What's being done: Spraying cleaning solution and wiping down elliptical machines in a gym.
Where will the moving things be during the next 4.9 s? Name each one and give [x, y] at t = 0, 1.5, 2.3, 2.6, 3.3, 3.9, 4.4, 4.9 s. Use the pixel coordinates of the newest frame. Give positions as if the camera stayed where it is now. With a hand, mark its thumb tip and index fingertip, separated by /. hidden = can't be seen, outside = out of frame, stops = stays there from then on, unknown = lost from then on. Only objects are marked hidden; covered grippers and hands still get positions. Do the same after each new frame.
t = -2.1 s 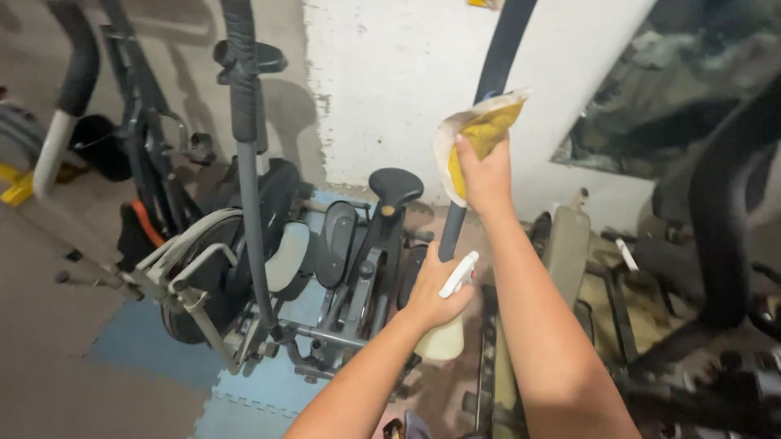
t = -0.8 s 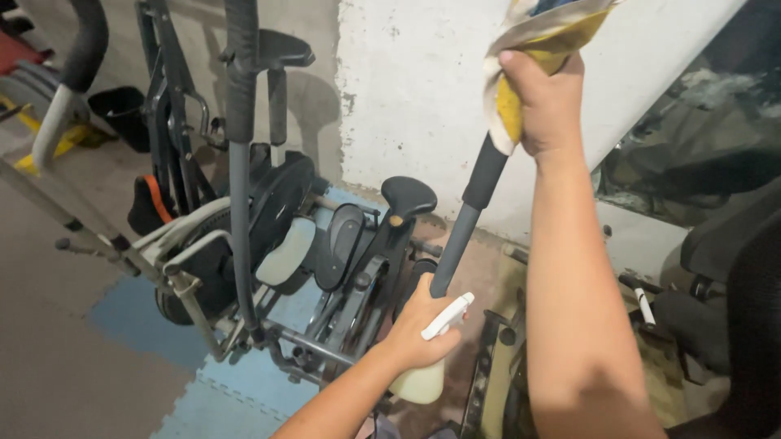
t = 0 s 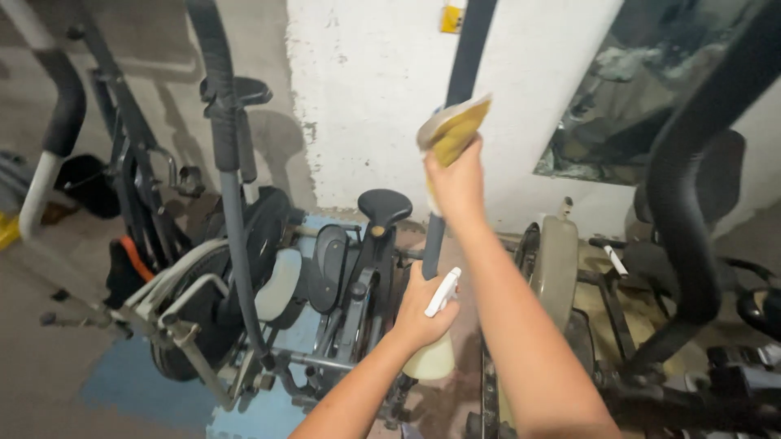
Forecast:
spray bottle with white trigger: [433, 335] [426, 335] [400, 351] [375, 377] [368, 333] [370, 361] [364, 379] [384, 381]
yellow, white and blue cleaning cloth: [451, 132] [452, 73] [424, 234] [423, 253] [418, 329] [421, 356] [428, 342] [411, 335]
gray elliptical swing handlebar: [436, 234] [427, 209] [418, 201] [420, 210] [424, 232] [434, 248] [444, 261] [434, 257]
left hand: [451, 302]/[453, 288] [443, 303]/[448, 294] [428, 328]/[441, 303] [394, 358]/[405, 338] [409, 321]/[390, 298] [397, 338]/[395, 323] [384, 355]/[389, 339] [413, 374]/[416, 345]
right hand: [430, 153]/[464, 129] [444, 69]/[430, 81] [399, 250]/[405, 238] [405, 266]/[406, 255] [392, 350]/[395, 343] [403, 362]/[407, 342] [410, 355]/[412, 337] [403, 386]/[391, 365]

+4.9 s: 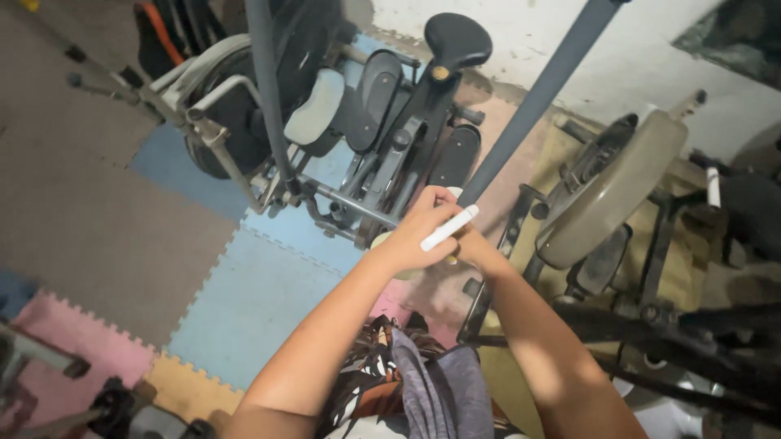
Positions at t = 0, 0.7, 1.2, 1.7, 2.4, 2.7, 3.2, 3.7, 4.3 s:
spray bottle with white trigger: [421, 241] [426, 250] [420, 249] [315, 193] [281, 124] [270, 134] [257, 146] [269, 184] [320, 174]
yellow, white and blue cleaning cloth: [454, 201] [423, 212] [416, 229] [409, 249] outside outside outside [331, 130] [427, 124]
gray elliptical swing handlebar: [525, 122] [537, 97] [535, 100] [535, 130] [317, 19] stops
gray elliptical swing handlebar: [264, 67] [264, 67] [264, 67] [264, 67] outside outside outside [306, 35] [295, 23]
left hand: [454, 244]/[466, 217] [465, 253]/[475, 231] [459, 255]/[469, 232] [333, 181]/[338, 152] [302, 102]/[309, 84] [292, 114]/[300, 95] [277, 124]/[288, 104] [284, 180]/[292, 154] [330, 171]/[335, 145]
right hand: [431, 246]/[424, 224] [423, 239]/[420, 221] [436, 251]/[439, 233] [392, 259]/[398, 248] outside outside [235, 1]/outside [316, 134]/[320, 130] [415, 143]/[422, 126]

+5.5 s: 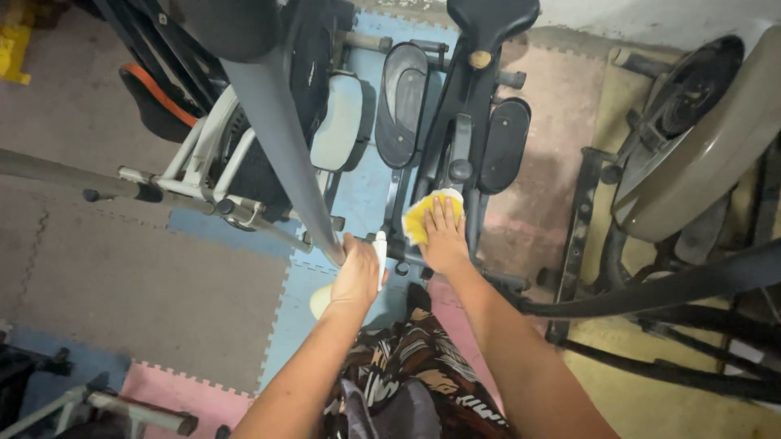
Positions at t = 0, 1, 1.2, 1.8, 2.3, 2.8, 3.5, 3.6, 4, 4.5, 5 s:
spray bottle with white trigger: [351, 280] [349, 290] [352, 286] [351, 293] [350, 292] [393, 346] [439, 350] [453, 350] [490, 336] [489, 343] [467, 386]
yellow, white and blue cleaning cloth: [430, 216] [405, 230] [404, 238] [461, 255] [467, 280] [488, 277] [474, 288] [487, 311] [552, 281] [504, 265] [541, 319]
gray elliptical swing handlebar: [278, 128] [314, 135] [311, 126] [295, 144] [318, 145] [328, 226] stops
left hand: [386, 270]/[357, 250] [378, 277]/[359, 259] [383, 275]/[359, 255] [387, 277]/[355, 260] [386, 288]/[367, 259] [409, 332]/[394, 313] [453, 351]/[447, 327] [466, 351]/[459, 328] [506, 335]/[501, 307] [501, 346]/[498, 319] [483, 386]/[479, 353]
right hand: [421, 247]/[425, 207] [394, 259]/[391, 245] [397, 261]/[395, 247] [453, 282]/[458, 254] [461, 303]/[464, 277] [490, 306]/[493, 296] [489, 322]/[469, 289] [508, 333]/[486, 300] [555, 298]/[541, 275] [519, 293]/[516, 268] [550, 322]/[531, 309]

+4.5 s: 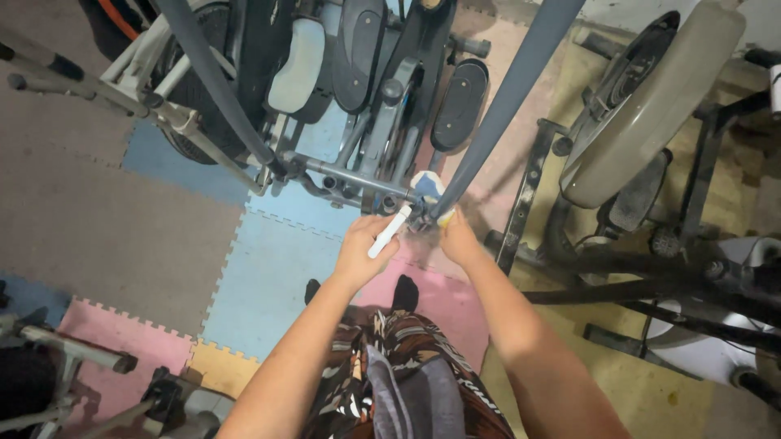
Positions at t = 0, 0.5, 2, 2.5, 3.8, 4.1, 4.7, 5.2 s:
spray bottle with white trigger: [384, 239] [358, 273] [369, 323] [367, 239] [369, 235] [367, 234] [363, 240] [354, 268]
yellow, white and blue cleaning cloth: [432, 195] [447, 235] [404, 292] [426, 200] [413, 221] [416, 241] [414, 229] [359, 204]
left hand: [394, 241]/[397, 219] [372, 274]/[373, 246] [376, 329]/[380, 307] [377, 235]/[373, 214] [379, 226]/[373, 216] [379, 227]/[372, 217] [376, 231]/[372, 222] [351, 258]/[345, 222]
right hand: [443, 223]/[443, 199] [454, 237]/[441, 226] [409, 310]/[401, 293] [413, 223]/[419, 208] [427, 222]/[419, 218] [431, 228]/[420, 225] [421, 231]/[416, 225] [357, 204]/[362, 191]

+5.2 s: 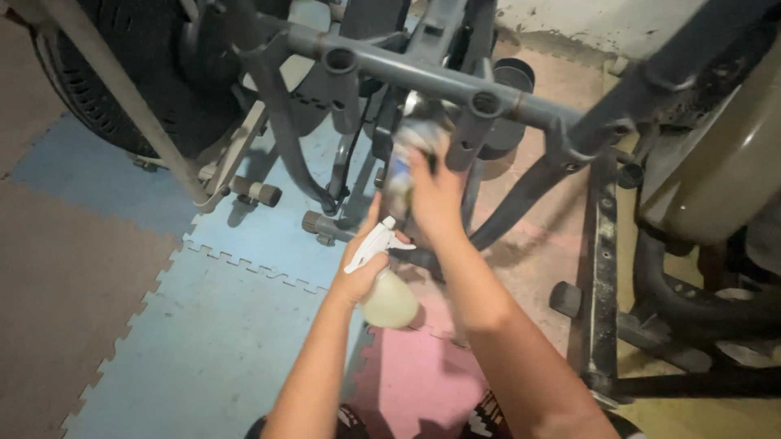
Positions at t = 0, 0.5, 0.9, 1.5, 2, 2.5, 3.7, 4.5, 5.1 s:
spray bottle with white trigger: [384, 280] [331, 283] [343, 273] [330, 252] [336, 255] [336, 258] [340, 258] [335, 256] [341, 256]
yellow, white and blue cleaning cloth: [412, 156] [390, 211] [393, 89] [392, 226] [397, 97] [398, 206] [399, 220] [385, 208] [381, 75]
left hand: [383, 259]/[377, 195] [334, 255]/[347, 212] [356, 251]/[368, 230] [340, 233]/[347, 216] [344, 233]/[353, 215] [350, 238]/[357, 221] [352, 235]/[357, 217] [343, 233]/[348, 215] [352, 237]/[359, 217]
right hand: [412, 154]/[422, 132] [401, 247]/[378, 222] [389, 123]/[404, 62] [380, 247]/[388, 220] [383, 136]/[391, 101] [391, 232]/[385, 207] [389, 246]/[394, 211] [369, 234]/[389, 199] [383, 100]/[394, 45]

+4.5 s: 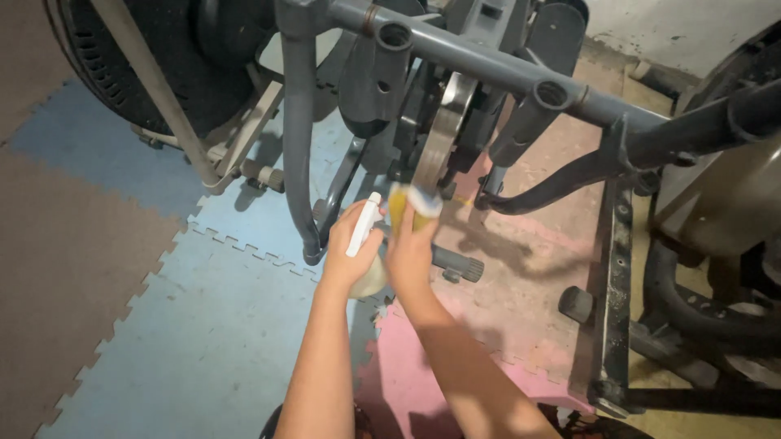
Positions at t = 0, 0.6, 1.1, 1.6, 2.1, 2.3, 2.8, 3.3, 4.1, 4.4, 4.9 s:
spray bottle with white trigger: [365, 254] [372, 255] [346, 252] [332, 245] [331, 235] [332, 231] [334, 230] [341, 241] [395, 234] [396, 241] [400, 242]
yellow, white and blue cleaning cloth: [414, 205] [424, 65] [399, 227] [367, 208] [343, 192] [356, 167] [352, 171] [392, 277] [433, 195] [434, 198] [438, 182]
gray elliptical swing handlebar: [297, 18] [297, 18] [297, 18] [297, 18] [297, 86] [301, 79] [314, 73] [321, 62] stops
left hand: [375, 231]/[379, 211] [384, 235]/[392, 214] [356, 229]/[361, 210] [345, 223]/[331, 203] [342, 224]/[339, 200] [343, 226]/[346, 202] [343, 225]/[349, 203] [349, 220]/[337, 196] [424, 219]/[394, 194] [419, 228]/[393, 201] [421, 229]/[391, 201]
right hand: [395, 232]/[420, 196] [423, 92]/[442, 33] [390, 241]/[386, 221] [367, 224]/[374, 196] [334, 228]/[332, 203] [360, 199]/[355, 158] [346, 186]/[338, 166] [400, 275]/[388, 254] [421, 217]/[416, 201] [434, 188]/[422, 178] [433, 204]/[434, 182]

